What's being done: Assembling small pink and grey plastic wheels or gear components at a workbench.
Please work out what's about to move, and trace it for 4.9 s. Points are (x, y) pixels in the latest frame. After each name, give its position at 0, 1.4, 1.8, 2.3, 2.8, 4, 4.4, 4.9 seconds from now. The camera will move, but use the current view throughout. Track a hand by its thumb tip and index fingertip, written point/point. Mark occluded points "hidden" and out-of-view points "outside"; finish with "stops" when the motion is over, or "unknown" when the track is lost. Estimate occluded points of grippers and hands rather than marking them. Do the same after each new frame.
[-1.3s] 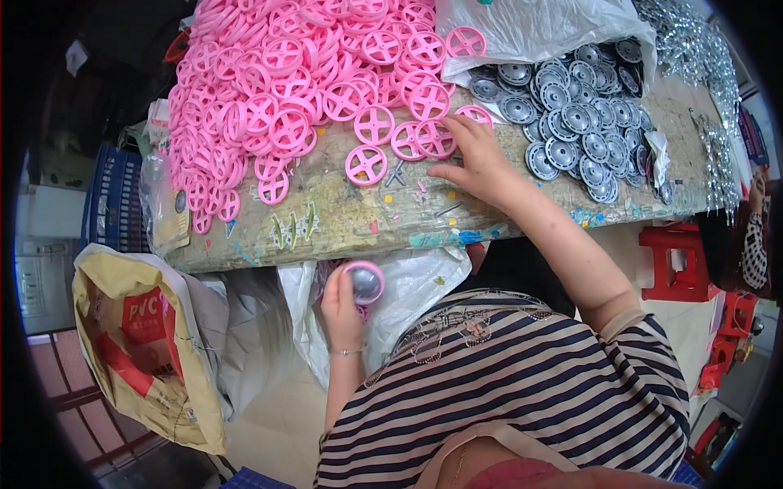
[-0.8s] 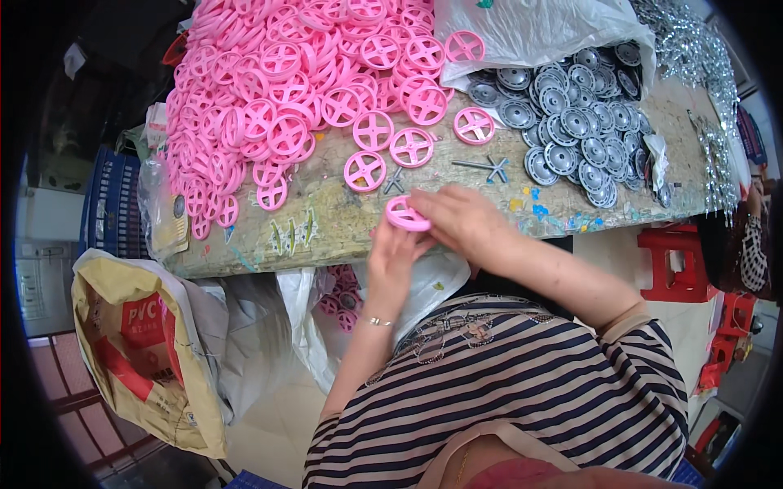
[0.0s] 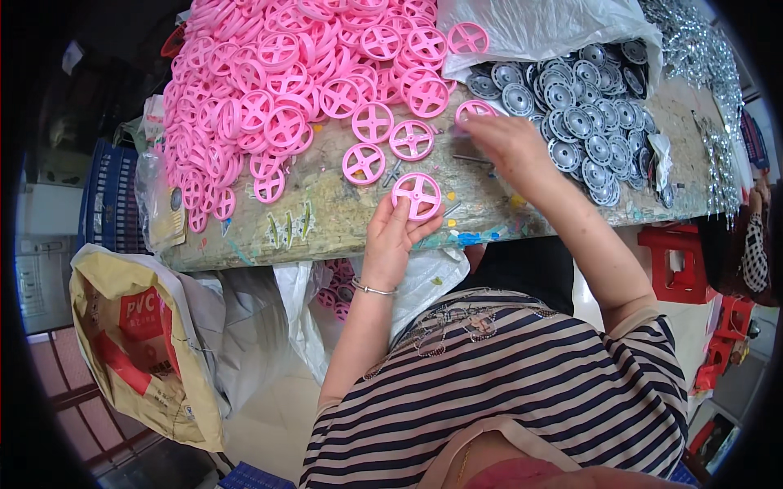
pink spoked wheel: (416, 196) (430, 205) (430, 204) (425, 198) (432, 203) (420, 230) (386, 249) hidden
grey hubcap disc: hidden (456, 146) (462, 150) (441, 178) (430, 206) (417, 240) (388, 252) hidden
left hand: (404, 197)/(417, 186) (425, 210)/(412, 191) (425, 209)/(422, 190) (423, 209)/(419, 183) (422, 213)/(425, 189) (428, 235)/(419, 208) (367, 246)/(380, 226) (355, 287)/(353, 272)
right hand: (484, 142)/(471, 121) (471, 157)/(450, 129) (467, 160)/(456, 128) (446, 186)/(435, 157) (435, 211)/(435, 191) (419, 233)/(411, 225) (414, 228)/(405, 218) (421, 160)/(426, 144)

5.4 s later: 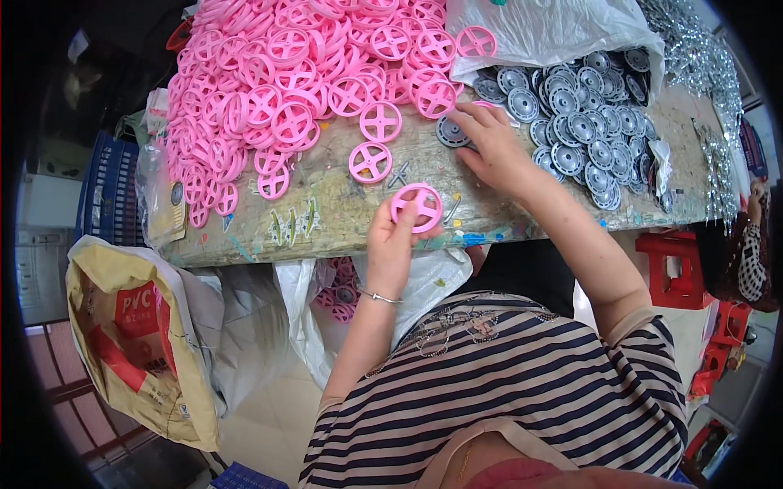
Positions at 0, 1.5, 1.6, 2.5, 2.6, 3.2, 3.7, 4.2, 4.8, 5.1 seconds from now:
pink spoked wheel: (416, 208) (378, 215) (375, 216) (432, 221) (436, 226) (359, 285) hidden hidden hidden hidden
grey hubcap disc: (454, 130) (492, 158) (505, 148) (433, 222) (436, 228) (362, 285) hidden hidden hidden hidden
pink spoked wheel: (369, 163) (369, 163) (369, 163) (369, 163) (369, 163) (369, 163) (412, 214) (411, 192) (407, 189) (400, 179)
grey hubcap disc: hidden hidden hidden hidden hidden hidden (525, 104) (519, 105) (506, 121) (496, 113)
left hand: (411, 204)/(415, 193) (366, 216)/(376, 202) (366, 216)/(376, 202) (428, 232)/(429, 207) (428, 234)/(433, 209) (348, 279)/(352, 265) (402, 220)/(382, 186) (398, 197)/(408, 178) (425, 213)/(398, 171) (405, 196)/(392, 174)
right hand: (461, 146)/(454, 122) (492, 180)/(479, 168) (503, 172)/(490, 160) (450, 221)/(461, 202) (446, 215)/(448, 189) (426, 215)/(431, 165) (432, 203)/(427, 192) (519, 112)/(526, 87) (512, 103)/(510, 97) (511, 103)/(510, 99)

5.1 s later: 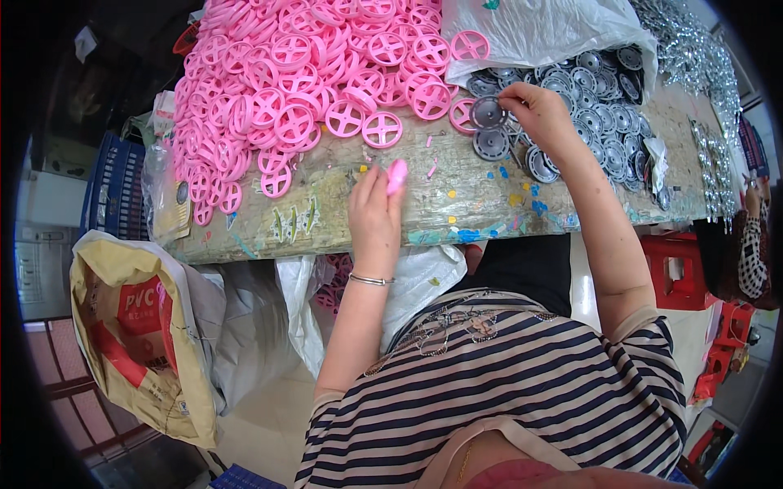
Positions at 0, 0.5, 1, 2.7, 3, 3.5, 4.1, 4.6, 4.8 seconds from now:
pink spoked wheel: (396, 177) (425, 189) (431, 208) hidden hidden hidden hidden hidden hidden
grey hubcap disc: (488, 112) (425, 191) (429, 209) hidden hidden hidden hidden hidden hidden
pink spoked wheel: (464, 115) (464, 115) (464, 115) (420, 191) (419, 191) (428, 199) (344, 297) hidden hidden
grey hubcap disc: (491, 143) (491, 143) (491, 143) (486, 147) (452, 150) (427, 201) (347, 296) hidden hidden
pink spoked wheel: (431, 100) (431, 100) (431, 100) (431, 100) (431, 100) (431, 100) (425, 101) (414, 193) (418, 195)
left hand: (402, 194)/(389, 172) (412, 194)/(418, 175) (434, 222)/(424, 190) (410, 197)/(421, 184) (410, 198)/(416, 180) (418, 205)/(424, 182) (346, 306)/(334, 287) (403, 196)/(403, 176) (406, 194)/(416, 179)
right hand: (504, 103)/(503, 99) (439, 179)/(445, 160) (436, 213)/(434, 204) (476, 176)/(479, 135) (459, 162)/(454, 135) (431, 203)/(430, 186) (426, 116)/(435, 71) (425, 208)/(418, 157) (460, 133)/(464, 100)

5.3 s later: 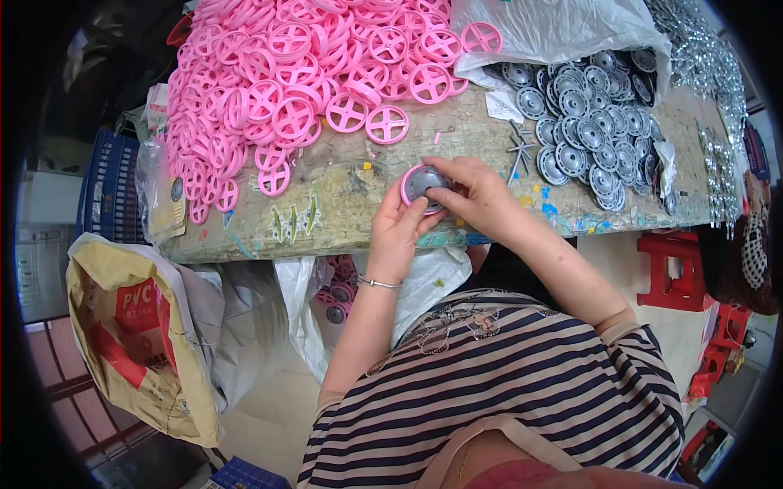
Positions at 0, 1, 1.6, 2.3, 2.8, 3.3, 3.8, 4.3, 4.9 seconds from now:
pink spoked wheel: (423, 188) (346, 279) hidden hidden hidden hidden hidden hidden hidden
grey hubcap disc: (426, 188) (349, 279) hidden hidden hidden hidden hidden hidden hidden
pink spoked wheel: (429, 83) (428, 82) (426, 187) (418, 183) (423, 183) (426, 192) (348, 299) hidden hidden
grey hubcap disc: (531, 103) (531, 103) (531, 103) (485, 119) (425, 185) (426, 194) (350, 299) hidden hidden
pink spoked wheel: hidden hidden (448, 83) (448, 83) (448, 83) (448, 83) (451, 91) (419, 206) (407, 192)
left hand: (419, 198)/(418, 171) (333, 275)/(332, 259) (409, 193)/(408, 171) (408, 188)/(412, 169) (415, 191)/(414, 165) (416, 195)/(419, 169) (330, 296)/(330, 288) (411, 200)/(396, 170) (409, 191)/(405, 170)
right hand: (437, 190)/(427, 159) (433, 113)/(440, 71) (441, 200)/(437, 148) (493, 112)/(485, 106) (435, 190)/(432, 162) (432, 193)/(432, 182) (448, 98)/(449, 85) (434, 215)/(437, 207) (536, 126)/(525, 105)

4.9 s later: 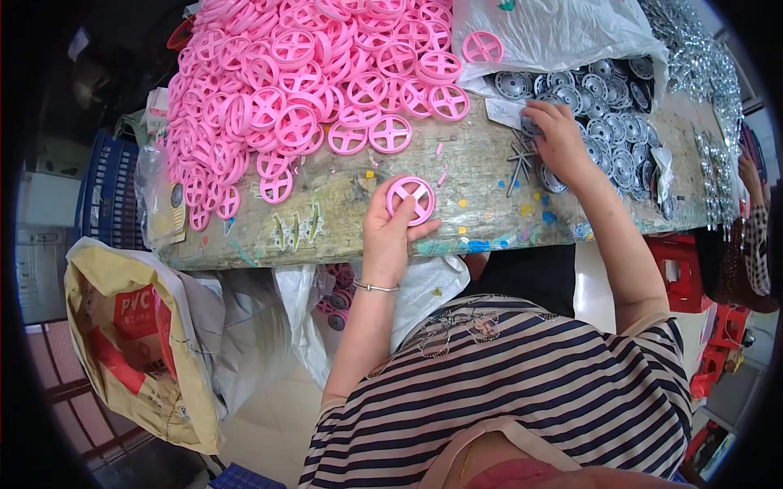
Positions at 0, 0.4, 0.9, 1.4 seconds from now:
grey hubcap disc: (532, 122) (503, 114) (414, 203) (407, 215)
left hand: (411, 200)/(407, 179) (395, 202)/(402, 184) (406, 207)/(410, 184) (422, 223)/(400, 187)
right hand: (535, 135)/(524, 114) (508, 121)/(501, 113) (425, 190)/(427, 174) (414, 208)/(415, 200)

